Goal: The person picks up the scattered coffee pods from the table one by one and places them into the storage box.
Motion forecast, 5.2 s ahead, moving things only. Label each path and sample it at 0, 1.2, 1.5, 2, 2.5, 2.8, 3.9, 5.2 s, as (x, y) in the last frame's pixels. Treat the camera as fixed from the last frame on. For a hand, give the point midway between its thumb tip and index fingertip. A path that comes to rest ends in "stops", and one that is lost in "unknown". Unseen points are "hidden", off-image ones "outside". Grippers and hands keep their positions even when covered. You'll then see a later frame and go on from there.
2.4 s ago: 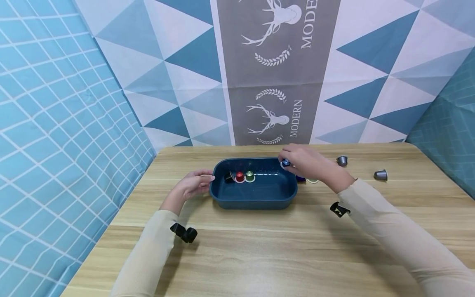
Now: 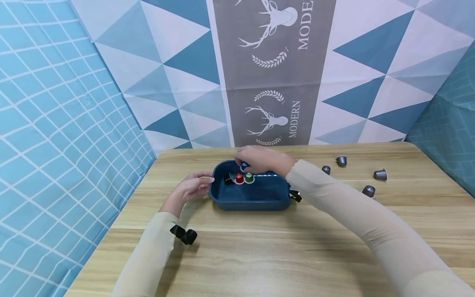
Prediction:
blue coffee pod: (244, 167) (228, 182) stops
right hand: (238, 169) (222, 185) (220, 187) (222, 186) (222, 185) (222, 184) (231, 183) (254, 184)

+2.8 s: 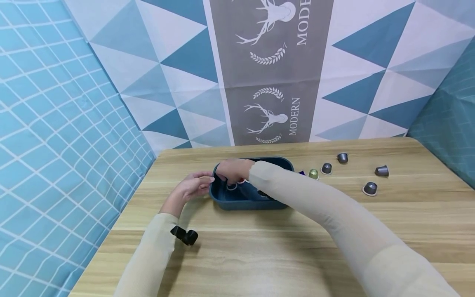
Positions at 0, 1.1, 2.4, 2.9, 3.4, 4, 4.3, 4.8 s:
right hand: (222, 184) (231, 183) (254, 183) (262, 180) (269, 181) (286, 176) (294, 173) (312, 171)

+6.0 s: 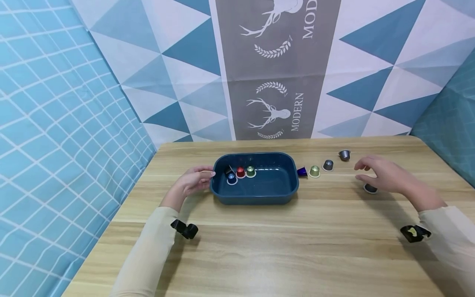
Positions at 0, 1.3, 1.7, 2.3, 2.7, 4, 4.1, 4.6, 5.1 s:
black coffee pod: (370, 187) (369, 183) (368, 184) (363, 183) (358, 181) (333, 172) (331, 171) (327, 169) (321, 168)
right hand: (354, 175) (364, 187) (364, 188) (359, 188) (355, 185) (329, 174) (327, 174) (321, 172) (317, 171)

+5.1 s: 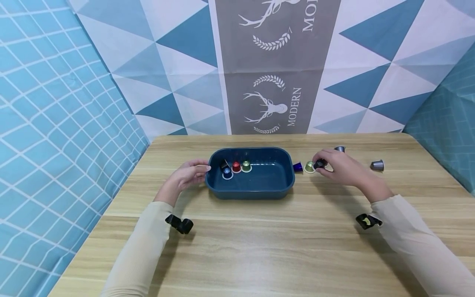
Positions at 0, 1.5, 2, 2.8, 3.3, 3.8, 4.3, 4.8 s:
black coffee pod: (319, 164) (306, 163) (303, 161) (292, 162) (285, 165) (276, 167) (269, 164) (263, 162)
right hand: (314, 167) (300, 165) (297, 164) (285, 166) (278, 169) (269, 172) (262, 169) (256, 167)

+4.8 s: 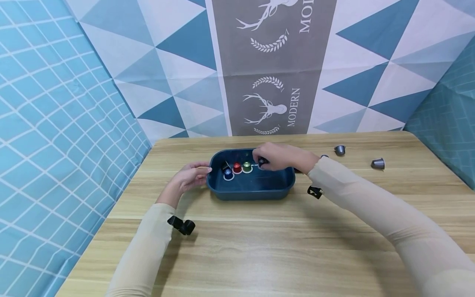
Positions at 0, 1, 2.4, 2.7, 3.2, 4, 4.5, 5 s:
right hand: (256, 167) (249, 166) (250, 164) (251, 165) (261, 163) (280, 159) (289, 160) (304, 160)

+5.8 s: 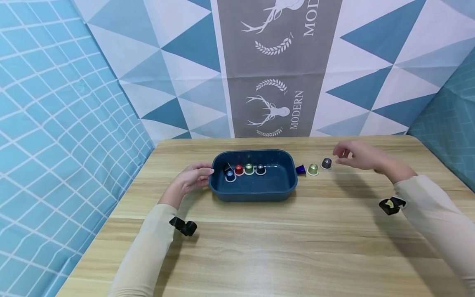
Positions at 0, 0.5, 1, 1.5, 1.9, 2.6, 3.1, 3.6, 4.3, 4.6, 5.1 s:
metallic gray coffee pod: (382, 168) (382, 168) (382, 168) (382, 168) (382, 168) (381, 167) (381, 166) (376, 166) (365, 165) (362, 165) (356, 165)
right hand: (333, 160) (346, 160) (356, 161) (365, 160) (373, 161) (376, 167) (376, 170) (369, 170) (357, 169) (353, 168) (347, 168)

